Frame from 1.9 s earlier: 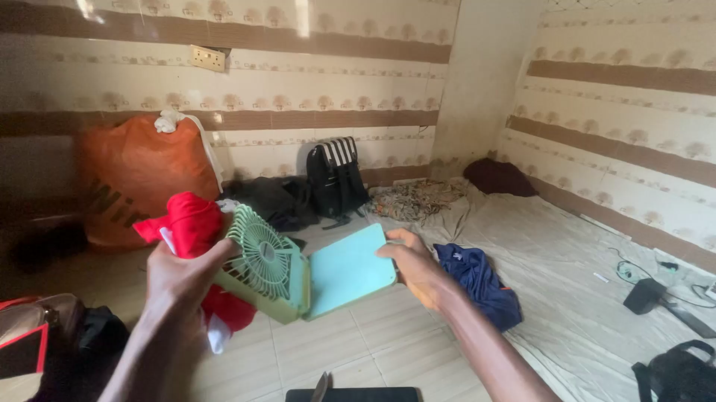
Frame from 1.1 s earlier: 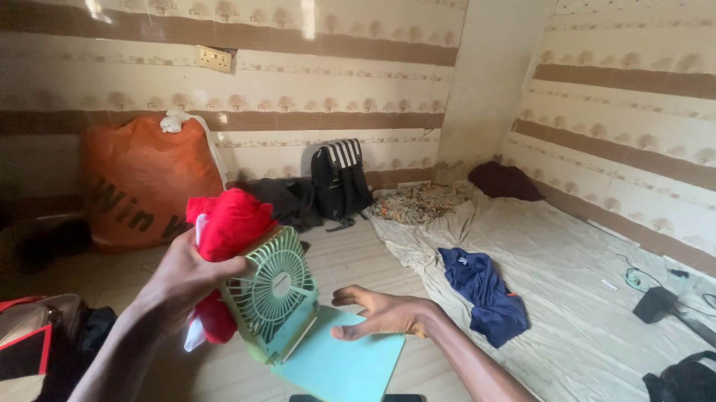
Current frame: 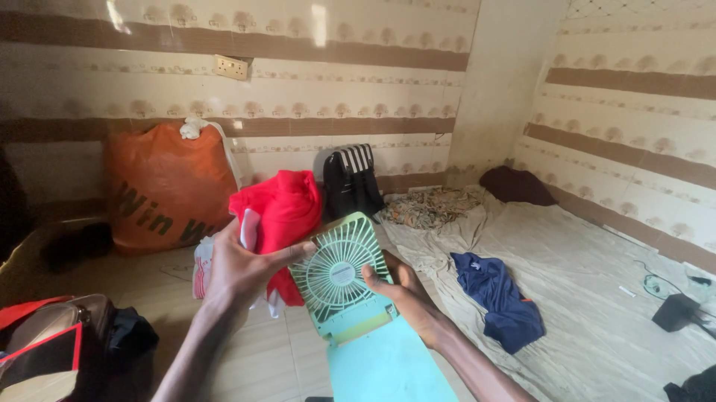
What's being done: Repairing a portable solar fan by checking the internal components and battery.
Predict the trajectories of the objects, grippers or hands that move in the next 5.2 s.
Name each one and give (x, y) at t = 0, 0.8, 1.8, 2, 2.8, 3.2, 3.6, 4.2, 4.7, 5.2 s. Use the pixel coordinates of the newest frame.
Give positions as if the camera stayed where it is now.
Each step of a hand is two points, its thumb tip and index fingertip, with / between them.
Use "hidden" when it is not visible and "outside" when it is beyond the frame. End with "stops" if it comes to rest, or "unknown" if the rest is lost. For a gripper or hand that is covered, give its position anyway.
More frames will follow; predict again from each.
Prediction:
green folding solar fan: (358, 310) (360, 276) (358, 285) (339, 299) (350, 293) (353, 276) (357, 260) (350, 261) (349, 270) (347, 283)
red and white cloth: (280, 223) (325, 249) (341, 255) (300, 248) (323, 244) (329, 251) (329, 255) (321, 249) (320, 246) (323, 240)
left hand: (310, 246)/(286, 217) (331, 286)/(316, 252) (334, 299)/(339, 271) (305, 279)/(305, 255) (311, 288)/(324, 247) (317, 286)/(328, 262) (326, 291)/(332, 253) (323, 278)/(322, 256) (319, 277)/(317, 257) (321, 283)/(317, 252)
right hand: (365, 271)/(379, 260) (356, 262)/(351, 263) (346, 296)/(349, 254) (340, 311)/(343, 267) (347, 298)/(356, 255) (349, 292)/(350, 255) (354, 256)/(347, 237) (349, 256)/(351, 271) (348, 250)/(341, 243) (350, 259)/(346, 238)

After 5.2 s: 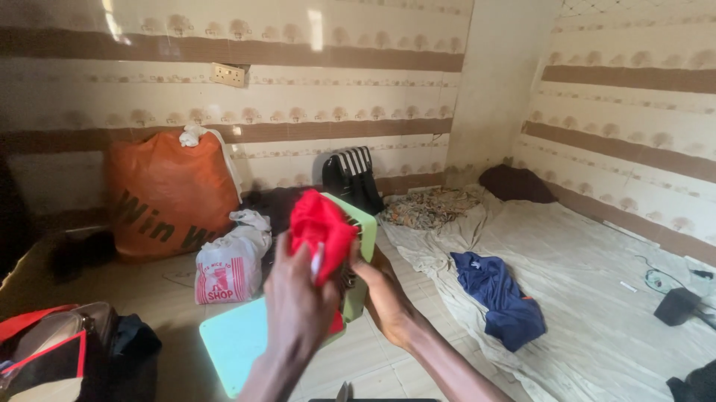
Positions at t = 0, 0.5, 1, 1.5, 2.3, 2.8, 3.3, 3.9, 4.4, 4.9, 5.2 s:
green folding solar fan: (347, 279) (352, 282) (344, 264) (346, 259) (344, 283) (368, 264) (362, 275) (342, 270) (343, 270) (343, 255) (347, 241)
red and white cloth: (322, 237) (325, 243) (315, 253) (325, 259) (247, 255) (268, 290) (305, 318) (286, 306) (298, 298) (345, 302) (354, 300)
small green battery cover: hidden hidden hidden hidden (342, 281) (373, 265) (372, 285) (352, 270) hidden hidden hidden
left hand: (322, 279)/(317, 249) (328, 283)/(321, 259) (324, 281)/(312, 263) (329, 289)/(317, 263) (248, 234)/(244, 223) (268, 269)/(273, 269) (297, 319)/(306, 324) (297, 299)/(305, 308) (311, 283)/(300, 276) (350, 324)/(353, 290) (365, 322)/(366, 292)
right hand: (349, 255)/(345, 235) (360, 245)/(345, 242) (346, 252)/(342, 251) (349, 244)/(340, 233) (388, 224)/(374, 219) (395, 218)/(390, 212) (377, 222)/(370, 218) (359, 238)/(355, 248) (349, 247)/(356, 248) (351, 250)/(364, 238) (357, 237)/(370, 231)

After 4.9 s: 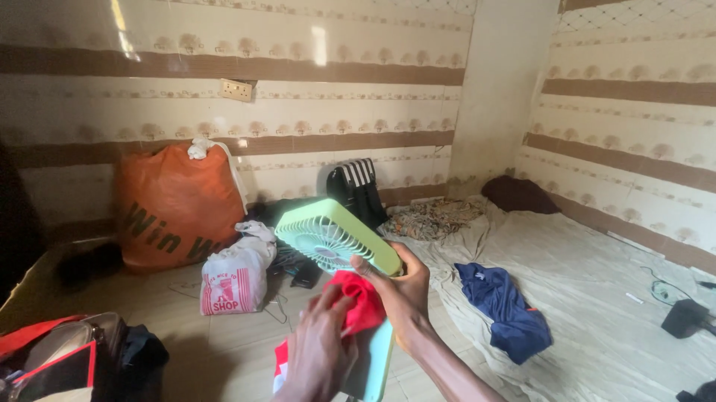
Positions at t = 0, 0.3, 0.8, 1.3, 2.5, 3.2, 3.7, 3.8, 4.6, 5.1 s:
green folding solar fan: (345, 266) (349, 251) (377, 250) (395, 250) (357, 253) (390, 244) (387, 239) (380, 244) (352, 259) (385, 243)
red and white cloth: (347, 313) (357, 310) (365, 309) (368, 321) (354, 301) (363, 291) (354, 309) (341, 299) (355, 298) (356, 315)
left hand: (352, 334)/(355, 300) (368, 332)/(368, 302) (359, 343)/(368, 303) (358, 352)/(374, 319) (358, 335)/(369, 303) (354, 325)/(369, 289) (344, 337)/(359, 308) (337, 327)/(347, 296) (354, 322)/(360, 288) (347, 348)/(369, 318)
right hand: (353, 260)/(365, 248) (359, 247)/(371, 241) (381, 238)/(393, 229) (405, 233)/(417, 229) (364, 247)/(376, 241) (396, 227)/(407, 221) (393, 223)/(404, 220) (386, 228)/(398, 221) (358, 255)/(369, 248) (401, 225)/(408, 221)

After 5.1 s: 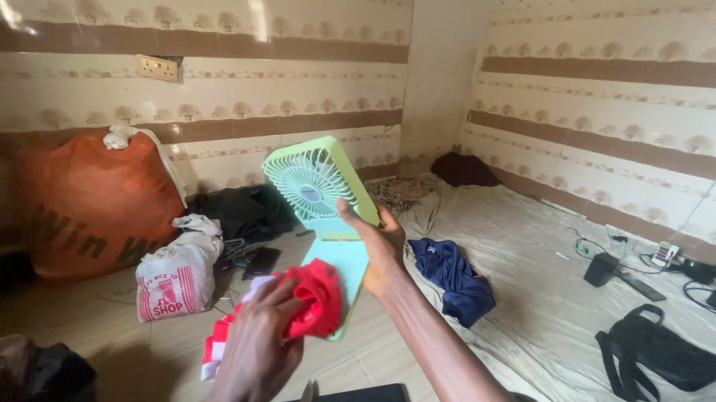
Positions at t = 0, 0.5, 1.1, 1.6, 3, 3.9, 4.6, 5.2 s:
green folding solar fan: (328, 227) (346, 214) (320, 232) (320, 241) (288, 294) (295, 307) (282, 289) (284, 265)
red and white cloth: (300, 304) (318, 302) (330, 297) (263, 292) (264, 239) (246, 257) (201, 279) (216, 292)
small green battery cover: (331, 228) (348, 213) (325, 242) (324, 238) hidden hidden (285, 287) (287, 270)
left hand: (291, 340)/(313, 305) (308, 341)/(331, 308) (327, 333)/(338, 306) (261, 318)/(272, 285) (272, 287)/(287, 253) (242, 286)/(265, 250) (198, 257)/(202, 246) (212, 273)/(216, 267)
right hand: (342, 208)/(351, 203) (358, 194)/(372, 191) (333, 220)/(342, 210) (339, 215)/(346, 209) (291, 254)/(285, 237) (289, 281)/(285, 258) (294, 281)/(292, 248) (307, 248)/(300, 236)

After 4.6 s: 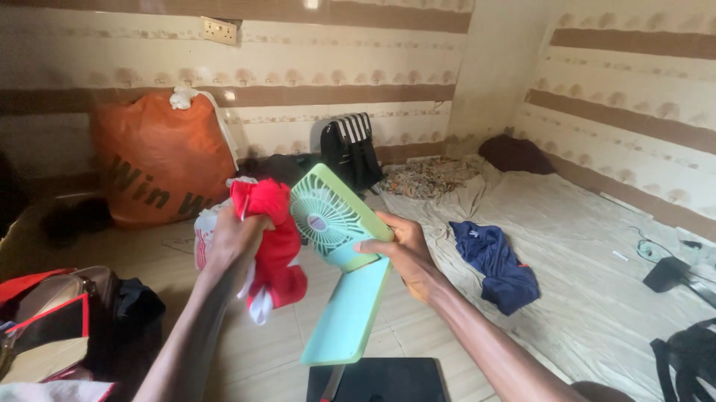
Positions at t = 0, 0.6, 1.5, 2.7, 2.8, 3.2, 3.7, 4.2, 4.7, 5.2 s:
green folding solar fan: (345, 257) (349, 235) (303, 239) (4, 390) outside outside outside outside outside (118, 279)
red and white cloth: (272, 240) (288, 252) (248, 254) outside outside outside outside outside outside outside
small green battery cover: (348, 256) (351, 239) hidden hidden hidden hidden hidden hidden hidden (137, 280)
left hand: (271, 220)/(273, 210) (282, 236)/(285, 230) (247, 227)/(243, 213) outside outside outside outside outside outside (92, 260)/(122, 276)
right hand: (358, 251)/(355, 220) (373, 220)/(364, 209) (311, 236)/(309, 226) (9, 382)/(21, 335) outside/(6, 342) outside outside/(12, 349) outside/(6, 354) outside (142, 260)/(150, 233)

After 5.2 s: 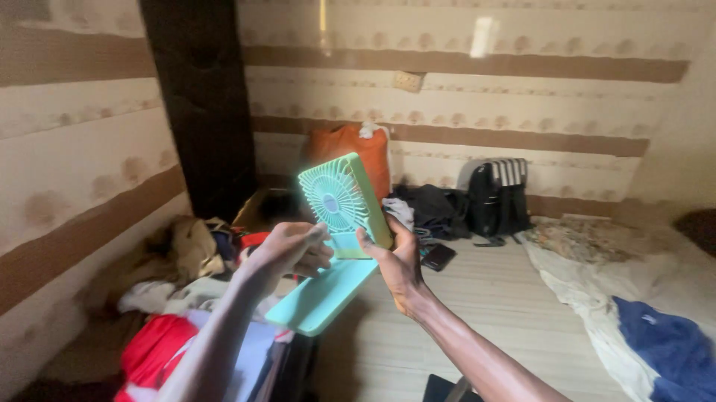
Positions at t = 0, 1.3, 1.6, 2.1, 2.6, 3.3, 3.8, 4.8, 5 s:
green folding solar fan: (339, 240) (447, 235) (448, 239) (458, 233) (482, 212) (502, 215) (523, 218) (521, 231) (518, 240)
small green battery cover: (348, 243) (443, 251) (445, 258) (454, 254) (444, 230) (471, 232) (471, 237) (466, 248) (454, 266)
left hand: (321, 226)/(327, 241) (448, 236)/(427, 212) (443, 249)/(431, 225) (453, 240)/(441, 223) (429, 213)/(447, 214) (467, 238)/(471, 239) (458, 236)/(462, 237) (451, 245)/(460, 247) (442, 263)/(447, 266)
right hand: (356, 231)/(359, 217) (459, 242)/(468, 246) (461, 249)/(472, 258) (470, 240)/(451, 239) (487, 229)/(473, 227) (509, 228)/(493, 228) (532, 238)/(516, 231) (519, 250)/(509, 246) (511, 256)/(507, 258)

